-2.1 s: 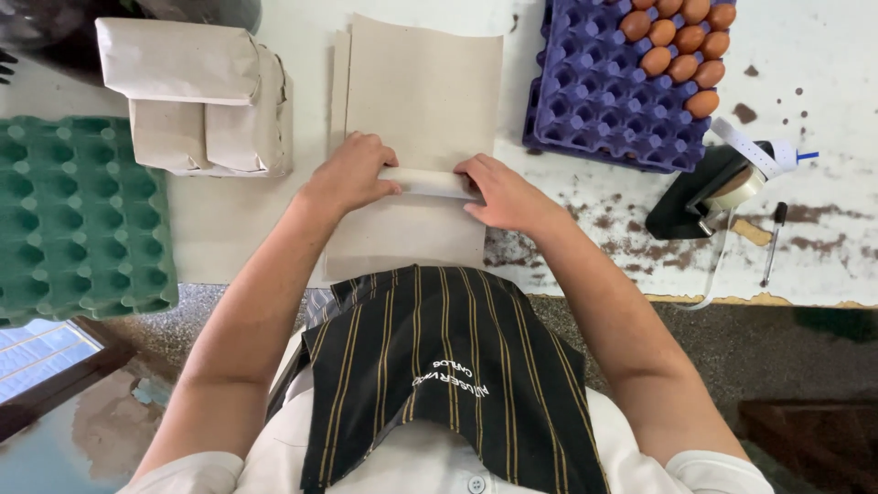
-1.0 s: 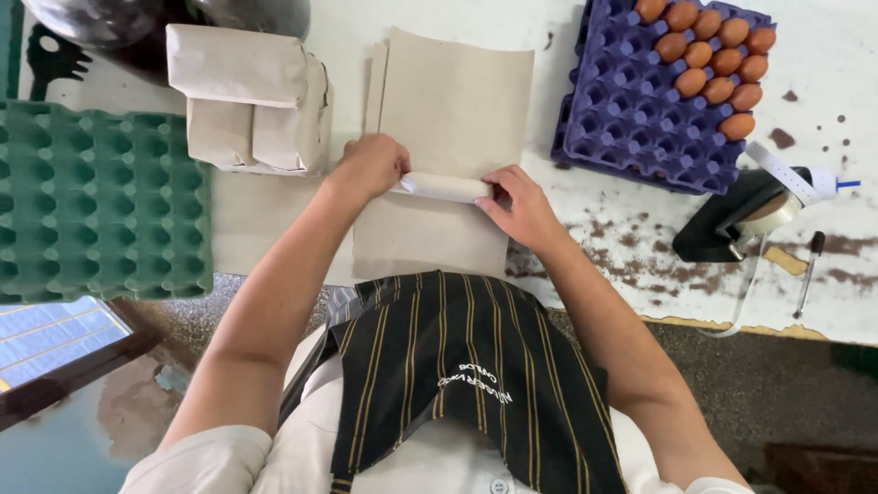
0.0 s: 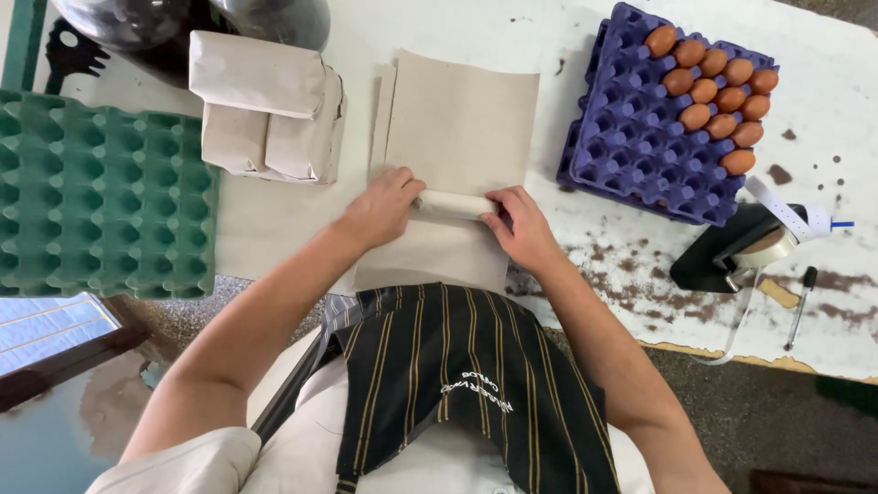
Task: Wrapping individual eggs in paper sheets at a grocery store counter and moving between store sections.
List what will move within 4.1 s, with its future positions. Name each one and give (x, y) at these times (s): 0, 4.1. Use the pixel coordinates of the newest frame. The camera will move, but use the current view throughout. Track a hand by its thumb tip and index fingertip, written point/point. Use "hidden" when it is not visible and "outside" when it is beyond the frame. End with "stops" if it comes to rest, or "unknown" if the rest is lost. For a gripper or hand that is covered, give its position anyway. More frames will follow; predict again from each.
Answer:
beige paper egg wrap: (454, 204) (453, 228)
right hand: (482, 214)/(488, 196) (480, 243)/(489, 221)

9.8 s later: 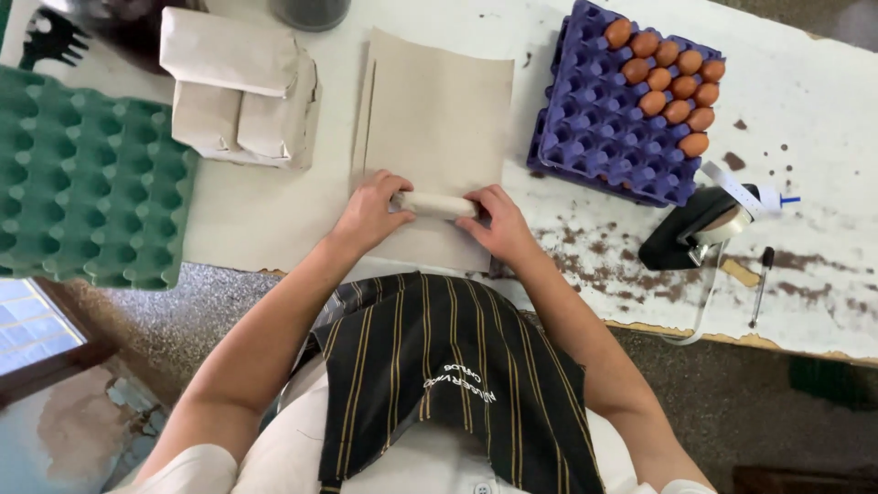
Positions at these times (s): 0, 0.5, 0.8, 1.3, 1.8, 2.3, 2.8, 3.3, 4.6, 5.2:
brown egg: (635, 70) (635, 70) (635, 70) (628, 71) (542, 93) (426, 174) (416, 180) stops
brown egg: (617, 33) (617, 33) (617, 33) (617, 33) (617, 33) (617, 33) (609, 31) (490, 110) (437, 181) (440, 179)
brown egg: (645, 44) (645, 44) (645, 44) (645, 44) (645, 44) (645, 44) (645, 44) (645, 44) hidden (467, 173)
left hand: (411, 218)/(411, 190) (409, 215)/(412, 189) (409, 214)/(413, 190) (412, 213)/(414, 190) (410, 215)/(408, 181) (406, 218)/(418, 172) (405, 219)/(423, 170) (404, 218)/(419, 171) (405, 216)/(437, 177) (405, 216)/(436, 173)
right hand: (455, 219)/(466, 196) (458, 214)/(468, 194) (542, 140)/(552, 126) (636, 77)/(640, 51) (528, 109)/(543, 77) (408, 187)/(410, 166) (597, 26)/(623, 21) (484, 119)/(487, 100) (632, 42)/(652, 34) (464, 187)/(463, 162)

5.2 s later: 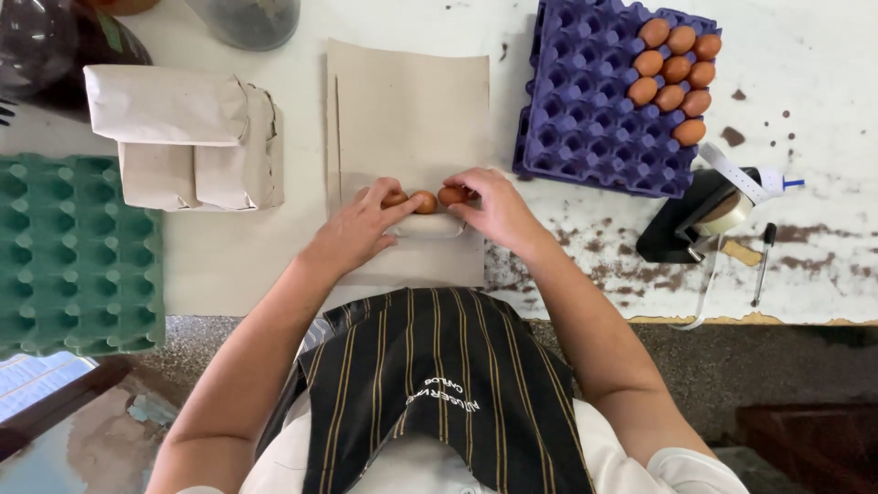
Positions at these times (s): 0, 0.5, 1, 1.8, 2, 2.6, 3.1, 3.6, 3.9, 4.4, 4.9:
beige paper egg wrap: (425, 225) (425, 227) (428, 189) (422, 170) (423, 179) (420, 192) (423, 198) (429, 190) (430, 179) (431, 194) (429, 166)
left hand: (392, 243)/(419, 196) (392, 243)/(418, 198) (401, 197)/(419, 185) (395, 160)/(397, 148) (395, 167)/(399, 154) (395, 177)/(400, 160) (396, 177)/(398, 164) (409, 116)/(420, 104) (409, 114)/(418, 126) (397, 190)/(416, 176) (402, 186)/(420, 156)
right hand: (450, 209)/(446, 183) (446, 240)/(450, 189) (455, 191)/(452, 176) (459, 151)/(457, 148) (459, 168)/(461, 163) (456, 186)/(460, 177) (459, 189)/(460, 182) (458, 188)/(465, 149) (454, 189)/(470, 110) (454, 195)/(460, 191) (457, 192)/(446, 162)

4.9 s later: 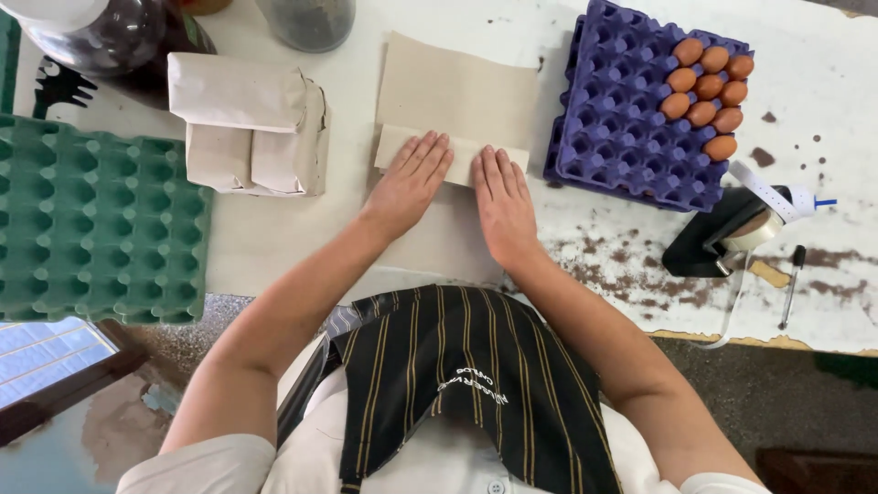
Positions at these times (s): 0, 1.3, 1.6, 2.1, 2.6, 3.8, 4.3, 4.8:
beige paper egg wrap: (460, 163) (458, 162) (458, 161) (456, 211) (448, 230) (452, 230) (454, 237) (455, 223)
left hand: (432, 182)/(452, 154) (426, 165)/(421, 143) (426, 148)/(422, 146) (418, 209)/(419, 209) (441, 257)/(402, 218) (403, 227)/(409, 200) (405, 225)/(400, 232) (412, 214)/(404, 213)
right hand: (485, 189)/(477, 159) (473, 171)/(492, 156) (494, 148)/(504, 156) (491, 198)/(489, 204) (473, 255)/(489, 219) (503, 231)/(494, 208) (496, 240)/(502, 241) (489, 231)/(501, 235)

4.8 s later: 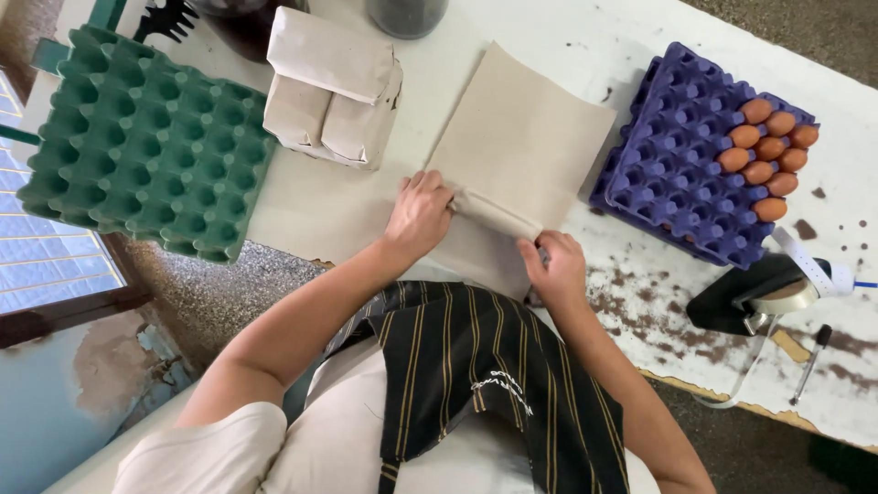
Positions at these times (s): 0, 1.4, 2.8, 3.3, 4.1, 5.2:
beige paper egg wrap: (491, 226) (486, 242) (504, 246) (502, 249) (496, 238) (492, 240)
left hand: (452, 209)/(445, 205) (492, 203)/(500, 193) (494, 253)/(511, 212) (495, 253)/(511, 213) (492, 254)/(504, 214) (497, 244)/(505, 214)
right hand: (522, 241)/(532, 247) (493, 200)/(507, 183) (765, 318)/(753, 321) (766, 313)/(750, 315) (633, 303)/(633, 296) (513, 228)/(522, 227)

